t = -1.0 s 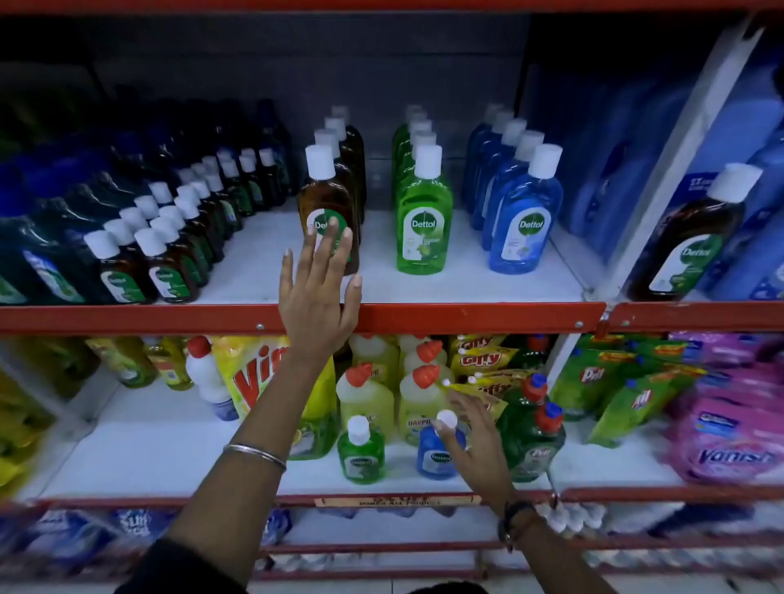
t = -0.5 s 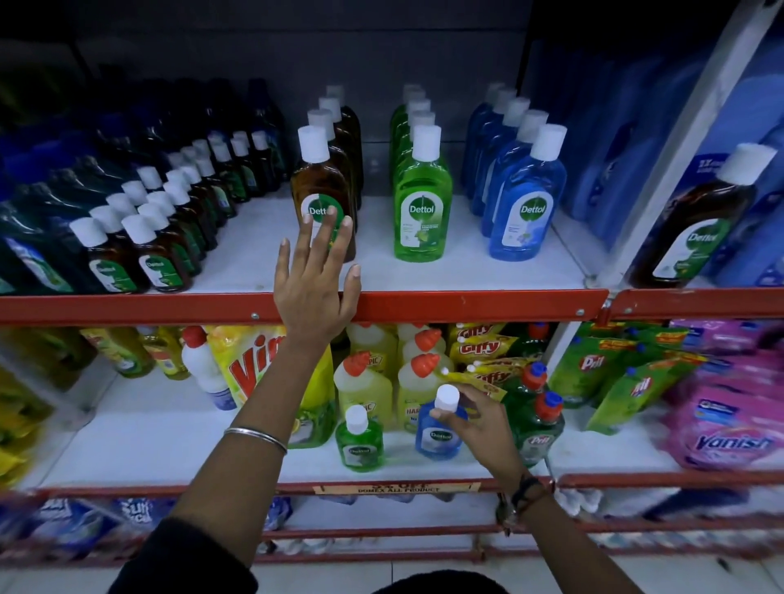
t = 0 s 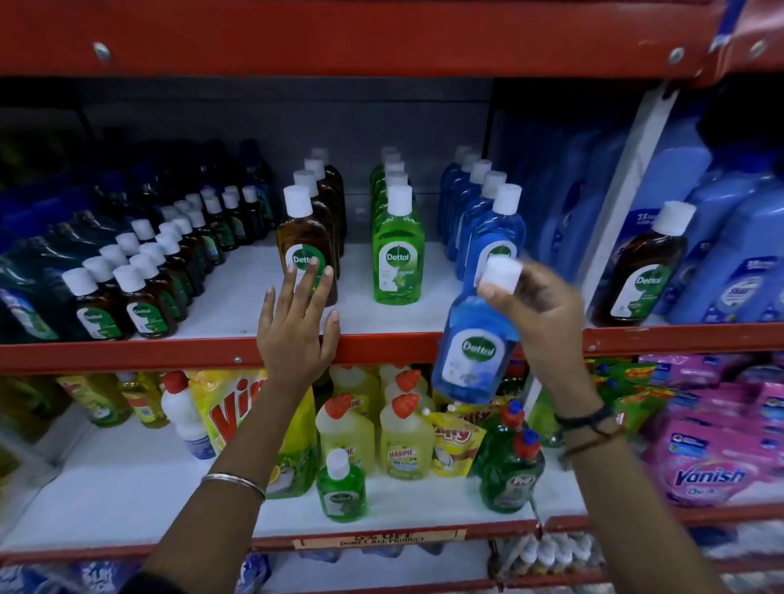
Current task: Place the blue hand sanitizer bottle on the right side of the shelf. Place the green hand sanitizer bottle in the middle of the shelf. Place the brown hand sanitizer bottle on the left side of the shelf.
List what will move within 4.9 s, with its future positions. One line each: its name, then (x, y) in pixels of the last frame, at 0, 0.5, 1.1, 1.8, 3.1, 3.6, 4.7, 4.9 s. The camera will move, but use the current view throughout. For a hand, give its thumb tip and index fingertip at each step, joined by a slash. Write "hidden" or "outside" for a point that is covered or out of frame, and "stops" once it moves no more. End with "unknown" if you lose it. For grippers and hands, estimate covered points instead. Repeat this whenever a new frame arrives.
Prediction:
blue Dettol bottle: (478, 337) (519, 264) (508, 273) stops
green Dettol bottle: (341, 489) (341, 489) (341, 489) (337, 487) (418, 246) (401, 274) stops
left hand: (331, 303)/(322, 264) (329, 303)/(323, 266) (330, 300)/(323, 261) (315, 310)/(303, 270) (315, 311)/(304, 270) (314, 311)/(305, 272) stops
right hand: (484, 286)/(489, 264) (524, 201)/(533, 195) (514, 236)/(540, 216) (324, 484)/(333, 448) (421, 179)/(425, 171) (391, 224)/(402, 207) (657, 222)/(679, 206) (660, 214)/(694, 200)

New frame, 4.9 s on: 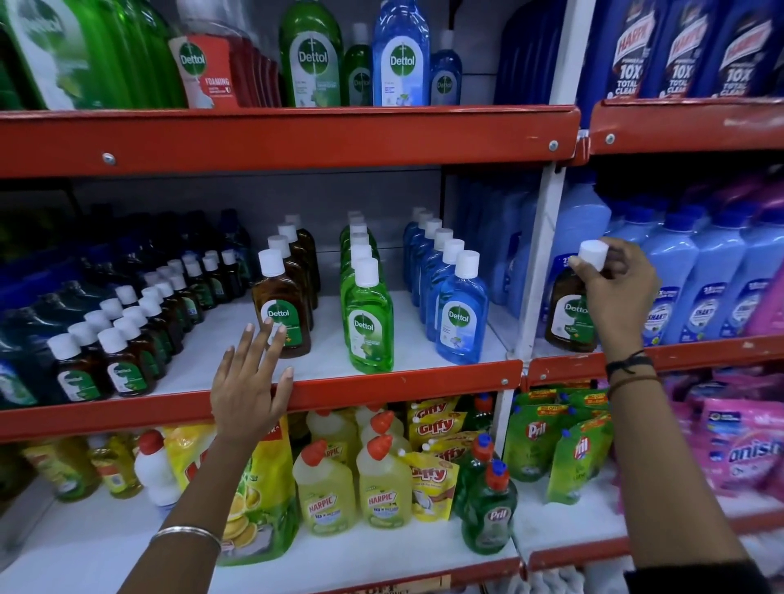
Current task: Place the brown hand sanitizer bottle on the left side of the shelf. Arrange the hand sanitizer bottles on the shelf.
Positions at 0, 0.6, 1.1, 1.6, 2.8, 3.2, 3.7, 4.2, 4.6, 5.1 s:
brown Dettol bottle: (576, 303) (411, 318) (270, 320) (275, 326) stops
left hand: (288, 364)/(277, 329) (244, 364)/(235, 327) (222, 364)/(215, 327) (226, 362)/(219, 328) (257, 342)/(273, 317) (318, 303)/(344, 293) (316, 312)/(343, 298) (352, 319)/(363, 300) (442, 291)/(441, 283) (428, 302)/(441, 292)
right hand: (572, 258)/(597, 246) (385, 245)/(416, 227) (240, 268)/(269, 255) (254, 284)/(274, 269) (366, 334)/(367, 308) (398, 321)/(392, 305) (411, 307)/(386, 301) (442, 316)/(428, 294) (499, 314)/(489, 294) (515, 294)/(479, 291)

